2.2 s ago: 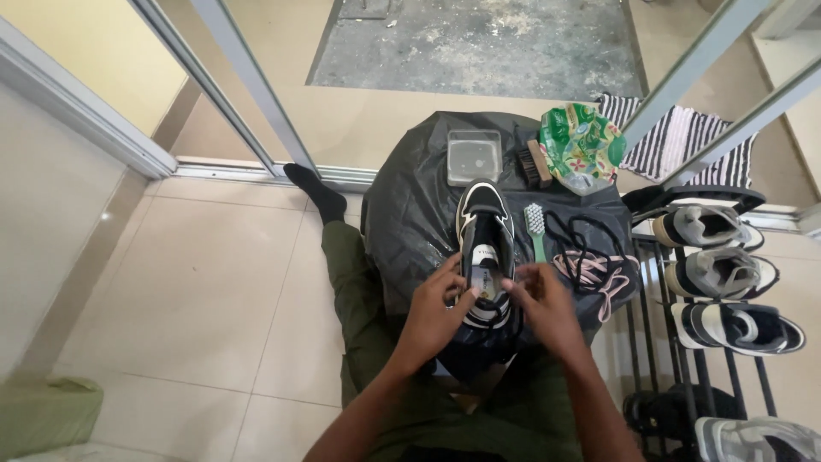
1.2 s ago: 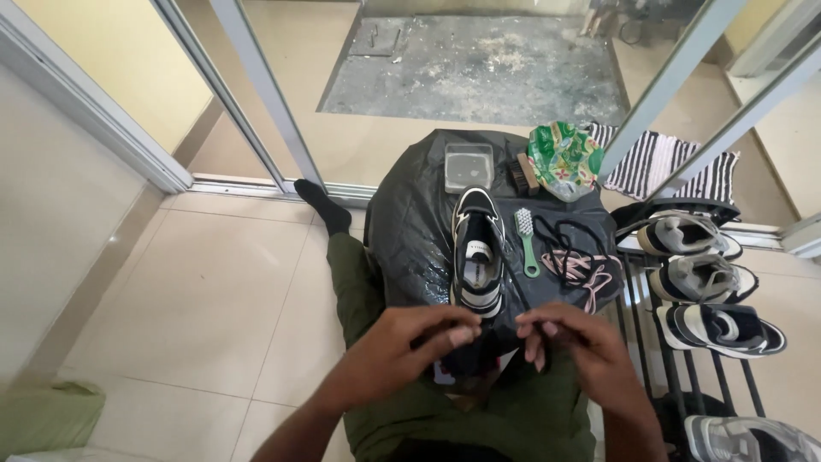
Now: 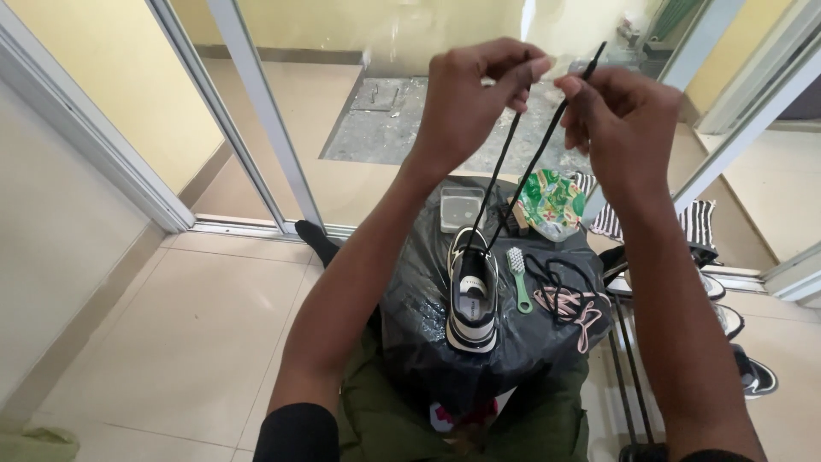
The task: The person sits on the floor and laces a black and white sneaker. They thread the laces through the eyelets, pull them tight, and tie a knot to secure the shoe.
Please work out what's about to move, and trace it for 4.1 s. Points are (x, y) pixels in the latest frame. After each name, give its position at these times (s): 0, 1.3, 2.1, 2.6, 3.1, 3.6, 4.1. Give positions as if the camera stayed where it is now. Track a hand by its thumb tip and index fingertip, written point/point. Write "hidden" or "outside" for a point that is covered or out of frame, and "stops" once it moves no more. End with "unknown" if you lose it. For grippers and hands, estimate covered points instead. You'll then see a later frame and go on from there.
black shoelace: (523, 182) (527, 160) (491, 311) (494, 318) (504, 337) (505, 340) (490, 301)
black and white sneaker: (472, 290) (472, 290) (472, 290) (472, 290) (465, 286) (465, 285) (457, 299)
left hand: (546, 70)/(548, 61) (558, 16)/(557, 11) (422, 366)/(425, 359) (445, 280)/(443, 266) (469, 277)/(457, 248) (454, 269)/(453, 267) (456, 305)/(443, 284)
right hand: (565, 82)/(563, 89) (580, 21)/(588, 23) (505, 340)/(500, 336) (479, 264)/(484, 259) (468, 267)/(469, 265) (468, 272)/(472, 272) (488, 313)/(500, 297)

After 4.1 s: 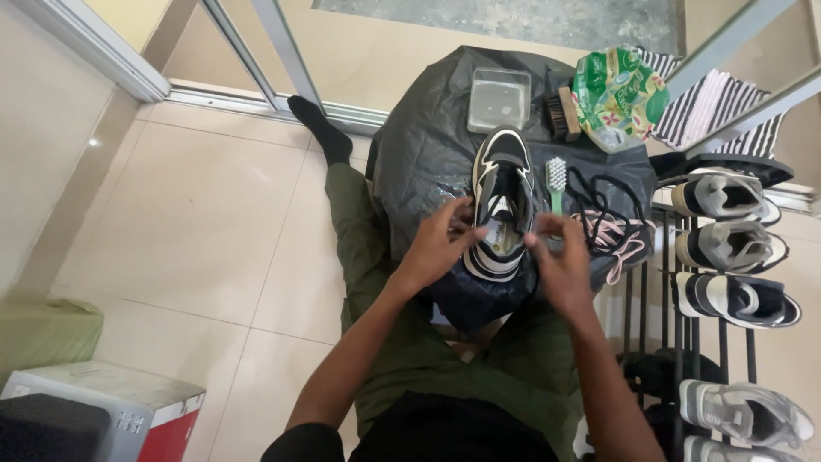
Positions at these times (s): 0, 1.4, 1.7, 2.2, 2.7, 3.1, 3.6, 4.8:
black shoelace: (529, 225) (569, 231) (606, 169) (602, 54) (600, 43) (613, 35) (616, 72) (531, 213)
left hand: (489, 230)/(472, 200) (509, 207)/(502, 179) (619, 58)/(611, 41) outside outside outside outside (499, 195)/(489, 165)
right hand: (522, 237)/(539, 219) (653, 253)/(666, 230) (711, 102)/(718, 78) outside outside outside outside (528, 169)/(530, 160)

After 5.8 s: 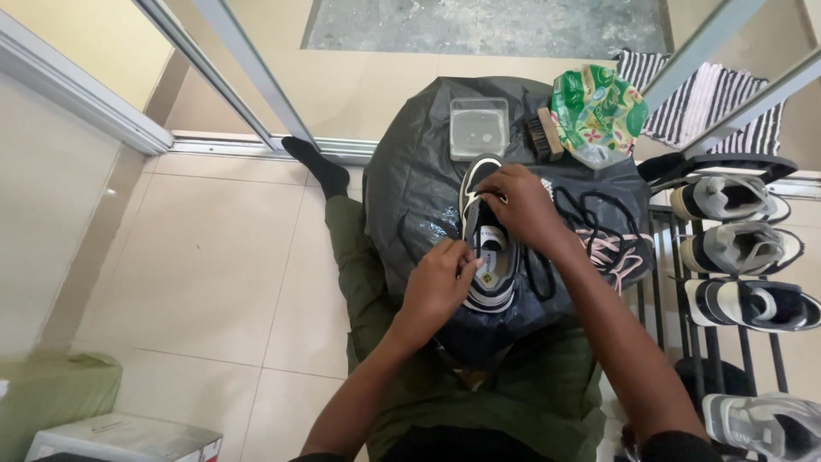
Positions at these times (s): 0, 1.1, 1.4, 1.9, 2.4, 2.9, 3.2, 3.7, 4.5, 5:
left hand: (481, 262)/(469, 265) (474, 219)/(469, 218) (476, 216)/(471, 214) (473, 223)/(471, 203) (470, 222)/(474, 193) (478, 220)/(470, 201) (476, 218)/(470, 203) (492, 225)/(472, 207) (490, 244)/(471, 216) (468, 218)/(474, 204)
right hand: (484, 200)/(481, 192) (490, 229)/(493, 219) (489, 226)/(494, 224) (492, 205)/(492, 199) (487, 194)/(486, 192) (485, 214)/(495, 210) (487, 220)/(493, 217) (514, 234)/(520, 210) (547, 270)/(558, 267) (563, 240)/(566, 230)

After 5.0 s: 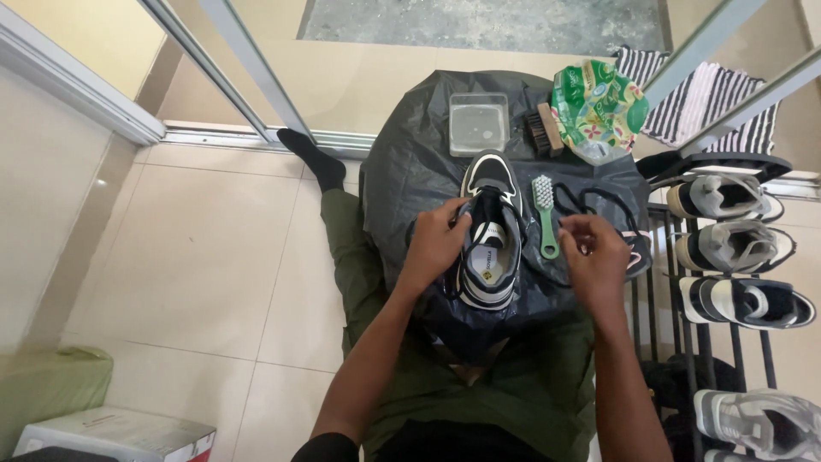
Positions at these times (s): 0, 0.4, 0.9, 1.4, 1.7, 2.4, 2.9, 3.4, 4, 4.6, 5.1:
black shoelace: (536, 263) (523, 226) (537, 250) (527, 218) (531, 218) (474, 233) (471, 233) (464, 238) (462, 237) (417, 213) (375, 242)
left hand: (465, 215)/(471, 200) (478, 222)/(470, 196) (496, 216)/(511, 204) (473, 237)/(484, 225) (479, 244)/(486, 229) (461, 212)/(465, 202) (467, 215)/(466, 204) (467, 199)/(466, 197) (438, 187)/(444, 195) (329, 222)/(315, 219) (190, 317)/(162, 302)
right hand: (559, 236)/(563, 227) (510, 218)/(508, 213) (558, 222)/(556, 209) (603, 225)/(609, 214) (607, 198)/(616, 189) (489, 204)/(491, 198) (482, 208)/(481, 202) (481, 209)/(481, 196) (503, 244)/(524, 202) (520, 230)/(529, 212) (526, 239)/(530, 214)

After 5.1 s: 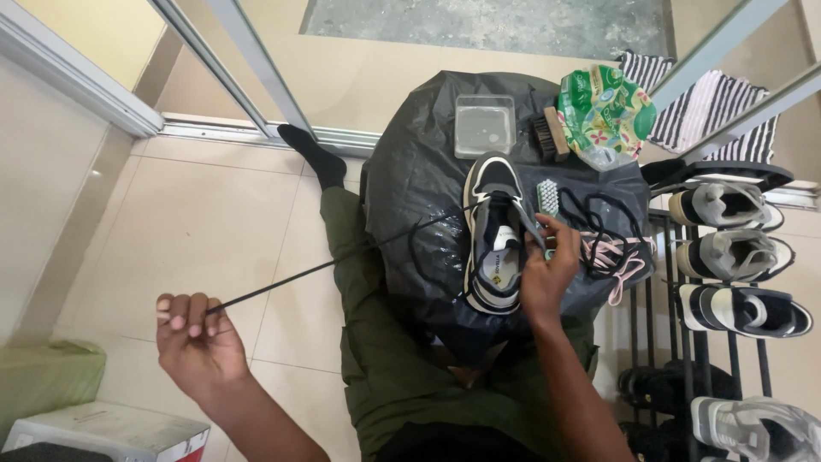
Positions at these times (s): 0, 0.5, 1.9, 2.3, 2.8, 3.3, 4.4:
black shoelace: (378, 244) (415, 251) (446, 224) (511, 236) (551, 277) (577, 285) (520, 257)
left hand: (190, 320)/(161, 306) (324, 299)/(332, 293) (476, 297)/(476, 286) (530, 311)/(539, 296) (526, 306)/(541, 277) (498, 275)/(504, 258) (488, 227)/(478, 192)
right hand: (531, 242)/(536, 217) (523, 234)/(531, 218) (509, 236)/(525, 217) (517, 292)/(506, 256) (588, 356)/(584, 341) (733, 426)/(718, 406) (525, 237)/(521, 229)

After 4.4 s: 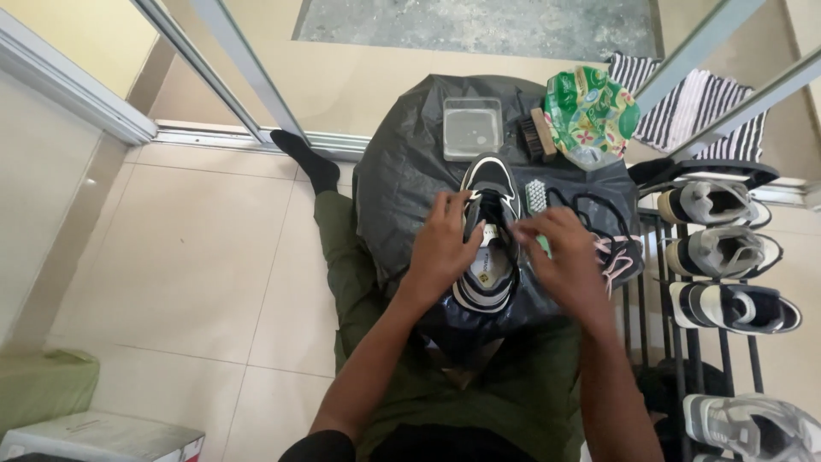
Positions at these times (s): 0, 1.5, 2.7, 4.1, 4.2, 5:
black shoelace: (512, 257) (485, 202) (428, 219) (490, 273) (484, 275) (503, 285)
left hand: (481, 227)/(470, 193) (475, 205)/(468, 193) (469, 291)/(465, 290) (457, 278)/(457, 265) (463, 283)/(463, 270) (461, 288)/(476, 266)
right hand: (516, 237)/(513, 229) (495, 210)/(499, 202) (516, 211)/(519, 199) (643, 308)/(644, 294) (600, 297)/(604, 284) (554, 284)/(561, 270)

